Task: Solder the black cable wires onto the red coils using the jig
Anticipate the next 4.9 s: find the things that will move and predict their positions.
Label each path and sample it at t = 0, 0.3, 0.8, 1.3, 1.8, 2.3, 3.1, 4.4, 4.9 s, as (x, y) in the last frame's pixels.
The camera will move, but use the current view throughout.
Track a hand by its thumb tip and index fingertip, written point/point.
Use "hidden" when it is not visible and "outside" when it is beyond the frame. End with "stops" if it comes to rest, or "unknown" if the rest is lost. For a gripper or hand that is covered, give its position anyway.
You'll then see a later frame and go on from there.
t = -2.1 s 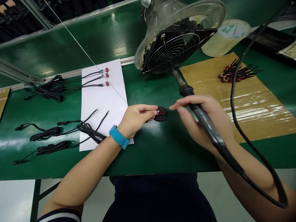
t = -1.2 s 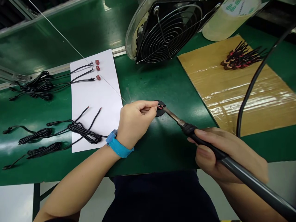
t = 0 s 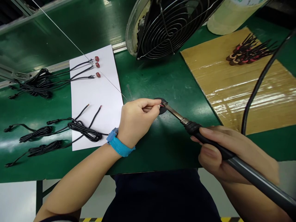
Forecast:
soldering iron: (229, 157) (227, 157) (235, 154) (194, 118) (193, 113) (185, 111) (198, 100) (218, 131) (235, 155)
left hand: (157, 107)/(162, 103) (157, 107)/(163, 103) (157, 107)/(162, 103) (160, 107)/(162, 103) (161, 108)/(166, 102) (162, 107)/(165, 97) (161, 103)/(159, 112) (159, 104)/(162, 109) (159, 104)/(162, 110)
right hand: (196, 142)/(205, 126) (195, 142)/(204, 126) (195, 135)/(207, 121) (170, 110)/(169, 105) (168, 108)/(168, 98) (169, 108)/(163, 107) (170, 107)/(178, 95) (189, 118)/(188, 108) (195, 139)/(206, 127)

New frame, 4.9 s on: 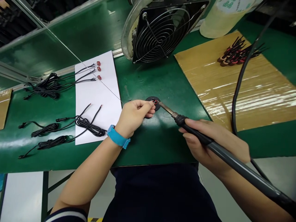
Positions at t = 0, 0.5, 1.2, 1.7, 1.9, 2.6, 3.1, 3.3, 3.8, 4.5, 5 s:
soldering iron: (210, 144) (207, 143) (211, 144) (208, 143) (217, 146) (208, 142) (209, 143) (208, 143) (208, 144) (213, 137) (171, 104)
left hand: (153, 102)/(155, 108) (154, 102)/(156, 108) (154, 102)/(157, 108) (155, 102)/(157, 109) (155, 102)/(157, 108) (154, 102)/(156, 108) (154, 102)/(155, 107) (154, 102)/(155, 108) (155, 101)/(156, 108) (154, 102)/(156, 108) (154, 107)/(150, 102)
right hand: (182, 133)/(185, 120) (179, 135)/(182, 121) (181, 135)/(187, 119) (181, 134)/(185, 119) (181, 137)/(194, 120) (179, 134)/(185, 118) (178, 135)/(188, 119) (178, 135)/(186, 119) (178, 136)/(187, 119) (184, 124)/(186, 110) (155, 107)/(156, 101)

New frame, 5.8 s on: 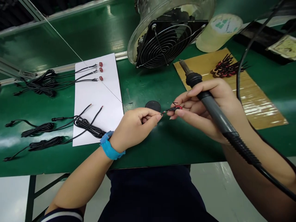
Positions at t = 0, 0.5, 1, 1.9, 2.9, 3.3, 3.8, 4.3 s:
soldering iron: (214, 111) (216, 113) (218, 109) (212, 111) (193, 122) (192, 120) (191, 120) (207, 115)
bundled black cable: (89, 128) (89, 126) (90, 125) (85, 128) (85, 129) stops
red coil with leads: (178, 107) (181, 108) (182, 109) (182, 112) hidden hidden hidden hidden
left hand: (161, 116)/(161, 122) (161, 117)/(161, 121) (162, 118)/(163, 120) (160, 118)/(163, 116) (157, 118)/(160, 116) stops
right hand: (176, 113)/(193, 97) (177, 114)/(195, 99) (180, 114)/(197, 98) (176, 118)/(180, 109) (173, 116)/(167, 111) (171, 117)/(166, 110) (168, 118)/(165, 108) (167, 115)/(174, 103)

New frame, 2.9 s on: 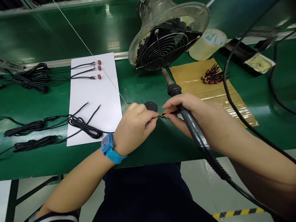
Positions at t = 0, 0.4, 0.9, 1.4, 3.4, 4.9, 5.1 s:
soldering iron: (190, 121) (188, 120) (187, 120) (202, 115) (138, 87) (226, 71) (225, 72)
bundled black cable: (85, 127) (86, 127) (86, 127) (86, 127) (18, 90) (32, 93) (32, 93)
red coil with leads: hidden hidden hidden hidden (119, 90) (98, 87) (98, 87)
left hand: (156, 118)/(158, 116) (156, 118)/(159, 115) (157, 117)/(158, 117) (156, 115)/(159, 115) outside unknown
right hand: (171, 116)/(166, 111) (169, 117)/(165, 111) (167, 118)/(164, 109) (166, 115)/(173, 104) (109, 93)/(109, 87) (205, 77)/(213, 77) (208, 77)/(216, 76)

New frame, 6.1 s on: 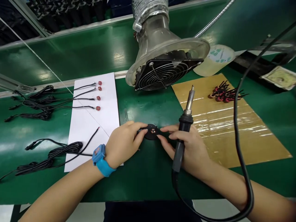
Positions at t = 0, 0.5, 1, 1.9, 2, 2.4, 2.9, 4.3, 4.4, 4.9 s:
soldering iron: (182, 134) (173, 132) (174, 137) (183, 130) (183, 133) (182, 131) (176, 135) (186, 133) stops
left hand: (145, 131)/(147, 126) (145, 131)/(147, 129) (143, 132)/(147, 128) (149, 131)/(145, 140) (153, 132)/(147, 144) (159, 134)/(150, 143) (155, 137)/(149, 147) (158, 127)/(147, 135) (155, 127)/(148, 135) (142, 133)/(140, 136)
right hand: (161, 138)/(168, 139) (153, 137)/(162, 132) (156, 136)/(163, 131) (161, 134)/(173, 128) (162, 134)/(174, 129) (164, 135)/(168, 135) (162, 138)/(160, 141) (169, 132)/(171, 129) stops

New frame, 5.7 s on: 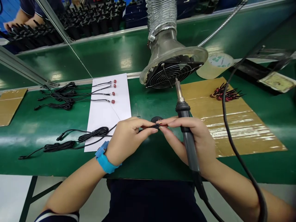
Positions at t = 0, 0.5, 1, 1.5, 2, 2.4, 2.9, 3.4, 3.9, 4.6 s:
soldering iron: (187, 133) (200, 136) (202, 141) (168, 135) (200, 139) (206, 142) (194, 131) (185, 133) (201, 136) (203, 136)
left hand: (155, 131)/(157, 127) (161, 131)/(162, 131) (159, 134)/(161, 133) (155, 135)/(155, 136) (160, 134)/(161, 133) (159, 132)/(160, 132) (147, 127)/(149, 122) (148, 124)/(152, 119) (160, 126)/(164, 119) (168, 125)/(166, 127)
right hand: (164, 132)/(170, 127) (167, 129)/(183, 123) (166, 136)/(181, 129) (162, 136)/(158, 137) (167, 131)/(176, 127) (163, 130)/(181, 124) (161, 130)/(170, 121) (156, 130)/(165, 124) (167, 129)/(188, 124) (172, 129)/(183, 125)

